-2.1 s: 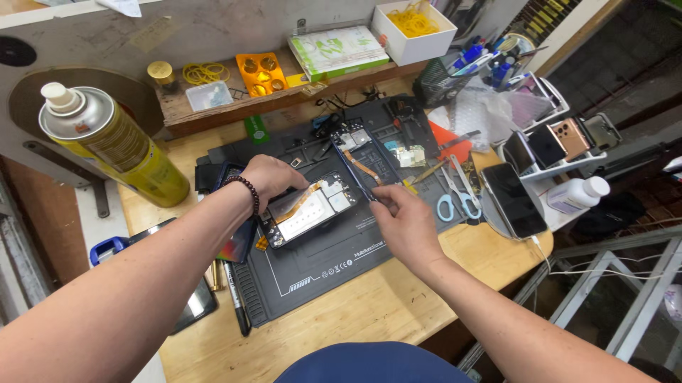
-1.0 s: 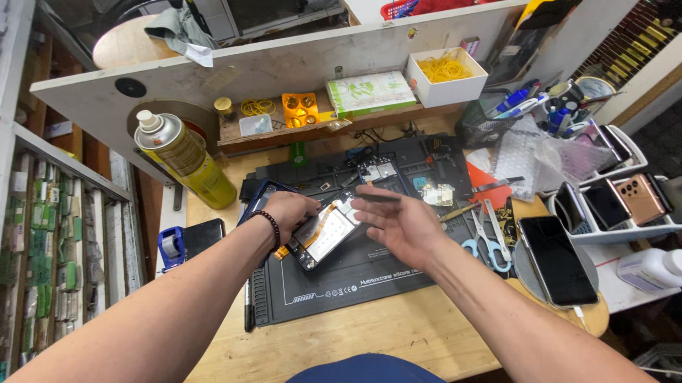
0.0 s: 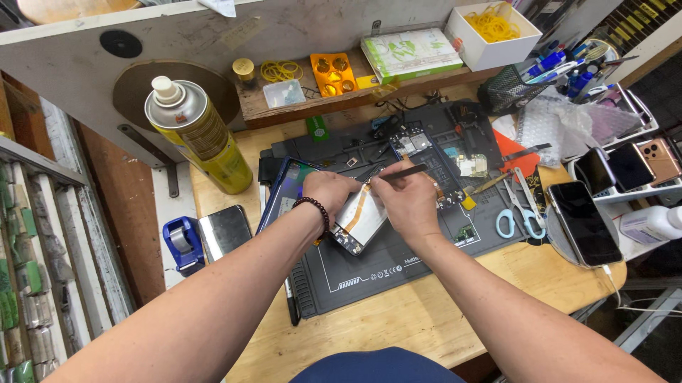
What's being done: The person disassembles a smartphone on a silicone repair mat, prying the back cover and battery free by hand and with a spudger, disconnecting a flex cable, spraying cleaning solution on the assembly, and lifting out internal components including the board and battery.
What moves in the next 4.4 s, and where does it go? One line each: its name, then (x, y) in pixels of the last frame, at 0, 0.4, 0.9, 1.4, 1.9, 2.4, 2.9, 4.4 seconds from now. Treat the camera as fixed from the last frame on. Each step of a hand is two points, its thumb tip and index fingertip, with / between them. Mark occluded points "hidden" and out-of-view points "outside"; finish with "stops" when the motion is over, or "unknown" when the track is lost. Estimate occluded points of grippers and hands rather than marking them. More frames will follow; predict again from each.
opened phone frame with silver plate and orange flex cable: (362, 216) (359, 212) (359, 209) (359, 210) (357, 211) (355, 214) (361, 191) (366, 199)
black tweezers: (400, 174) (393, 172) (398, 172) (394, 172) (396, 173) (390, 174) (422, 152) (424, 155)
left hand: (361, 184)/(357, 184) (357, 182)/(352, 182) (356, 182)/(354, 182) (354, 181)/(351, 182) (352, 187)/(351, 182) (351, 191)/(348, 185) (340, 183)/(338, 166) (349, 185)/(350, 175)
right hand: (376, 180)/(382, 177) (370, 178)/(376, 177) (373, 176)/(378, 175) (370, 177)/(376, 177) (370, 176)/(376, 177) (366, 180)/(372, 178) (420, 167)/(409, 156) (411, 160)/(399, 152)

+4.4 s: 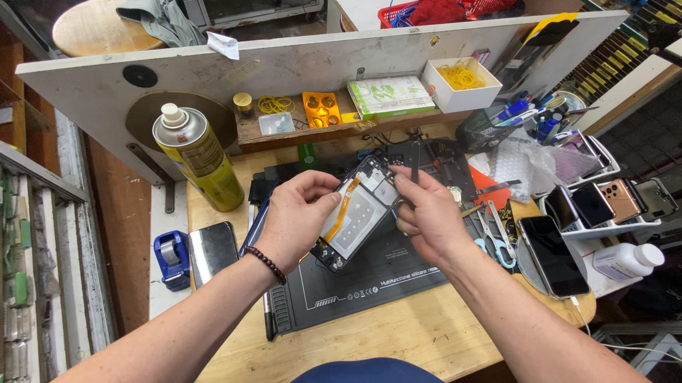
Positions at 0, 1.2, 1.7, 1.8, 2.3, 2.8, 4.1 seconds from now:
opened phone frame with silver plate and orange flex cable: (355, 214) (349, 231) (344, 236) stops
black tweezers: (415, 176) (380, 186) (368, 188) (367, 188) (360, 187) stops
left hand: (338, 197)/(340, 189) (343, 213)/(347, 208) (337, 217)/(341, 210) (336, 217)/(340, 210) (334, 215)/(338, 208) stops
right hand: (401, 179)/(391, 171) (360, 197)/(357, 191) (350, 202)/(349, 198) (349, 202)/(348, 198) (344, 200)/(344, 197) stops

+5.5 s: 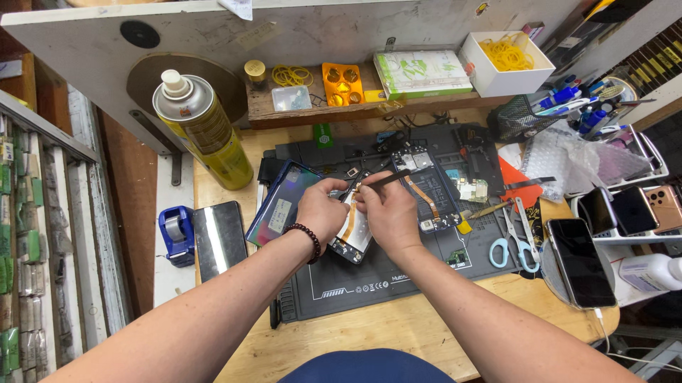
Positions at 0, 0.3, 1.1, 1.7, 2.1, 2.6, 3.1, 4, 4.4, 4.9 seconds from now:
opened phone frame with silver plate and orange flex cable: (355, 226) (355, 225) (356, 223) (356, 221) (357, 222) (359, 220) (358, 218) (359, 213) stops
black tweezers: (385, 180) (388, 178) (387, 177) (388, 174) (388, 170) (384, 164) (383, 157) (406, 152) (370, 196) (390, 188)
left hand: (346, 207)/(347, 188) (344, 205)/(347, 187) (344, 203)/(340, 193) (345, 202)/(343, 191) (347, 203)/(344, 187) (347, 201)/(347, 184) (347, 200)/(346, 184) (345, 201)/(340, 187) (345, 199)/(336, 179) (344, 195)/(343, 186)
right hand: (363, 188)/(364, 185) (364, 187)/(366, 183) (364, 185)/(366, 181) (365, 183)/(367, 179) (366, 180)/(368, 175) (363, 176)/(364, 173) (362, 171)/(360, 171) (388, 172)/(385, 172) (374, 213)/(377, 208) (389, 201)/(397, 199)

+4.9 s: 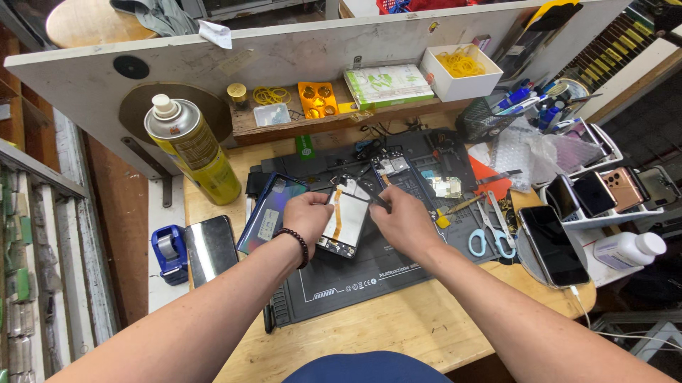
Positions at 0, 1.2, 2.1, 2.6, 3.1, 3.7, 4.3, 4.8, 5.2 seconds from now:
flat metal pry tool: hidden hidden (498, 191) (447, 165) (423, 168) (400, 169) (435, 165) (396, 172) (400, 169)
left hand: (332, 206)/(331, 199) (378, 209)/(379, 207) (362, 218)/(363, 216) (403, 233)/(385, 197) (393, 234)/(374, 199) stops
right hand: (374, 208)/(381, 206) (434, 215)/(438, 221) (493, 207)/(502, 206) (430, 169)/(429, 165) (412, 174)/(410, 170) (400, 179)/(403, 179) (415, 171)/(412, 184) (397, 180)/(401, 180) (401, 177)/(408, 182)

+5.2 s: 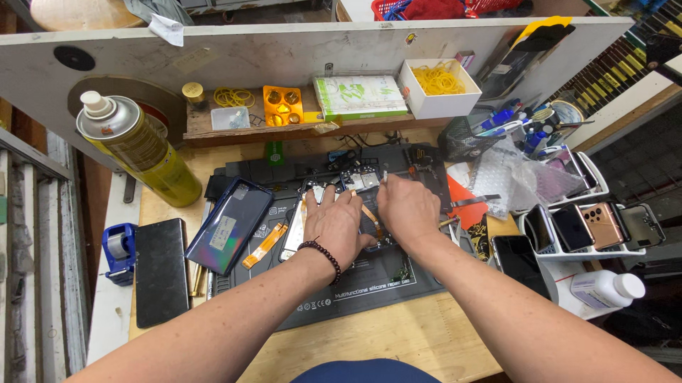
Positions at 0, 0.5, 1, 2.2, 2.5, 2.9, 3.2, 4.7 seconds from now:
opened blue phone with black battery: (371, 207) (371, 207) (371, 207) (371, 207) (371, 207) (371, 207) (371, 207) (386, 207)
flat metal pry tool: (385, 178) (423, 176) (414, 190) (406, 189) (413, 190) (420, 196) (422, 198) (402, 194)
left hand: (372, 245)/(356, 211) (372, 246)/(357, 211) (370, 245)/(357, 209) (371, 247)/(355, 209) (373, 246)/(357, 206) (371, 246)/(356, 208) (367, 247)/(358, 206) (391, 251)/(372, 192)
right hand: (384, 187)/(392, 193) (398, 182)/(394, 189) (402, 186)/(397, 192) (395, 194)/(393, 198) (399, 198)/(396, 209) (406, 196)/(405, 199) (406, 197)/(413, 201) (417, 226)/(410, 215)

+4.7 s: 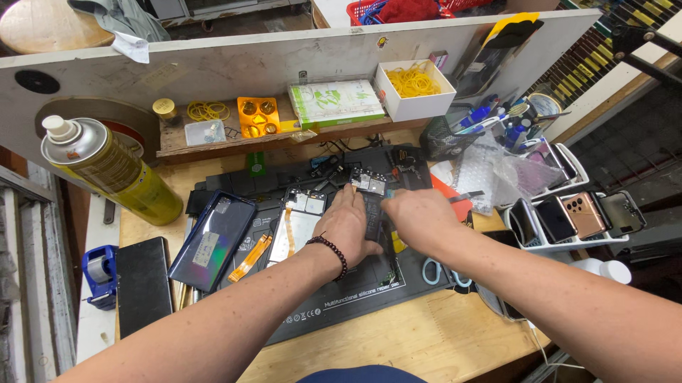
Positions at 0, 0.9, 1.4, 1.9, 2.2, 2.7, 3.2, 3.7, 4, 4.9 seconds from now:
opened blue phone with black battery: (368, 210) (362, 213) (367, 210) (370, 209) (371, 209) (369, 212) (368, 208) (368, 207) (368, 212) (354, 209)
flat metal pry tool: (387, 195) (388, 217) (386, 226) (386, 224) (386, 224) (382, 224) (380, 225) (384, 226) (384, 227) hidden
left hand: (378, 252)/(356, 195) (377, 254)/(352, 186) (370, 250)/(360, 185) (373, 239)/(358, 187) (373, 239)/(359, 188) (371, 239)/(359, 187) (368, 240)/(356, 185) (374, 236)/(355, 203) (372, 239)/(355, 196) (159, 175)/(68, 158)
right hand: (403, 225)/(395, 215) (400, 231)/(404, 224) (391, 230)/(389, 244) (389, 228)/(397, 239) (389, 225)/(397, 227) (378, 222)/(383, 236) (381, 224)/(387, 235) (390, 231)/(392, 241) (389, 233)/(414, 245) (340, 205)/(339, 197)

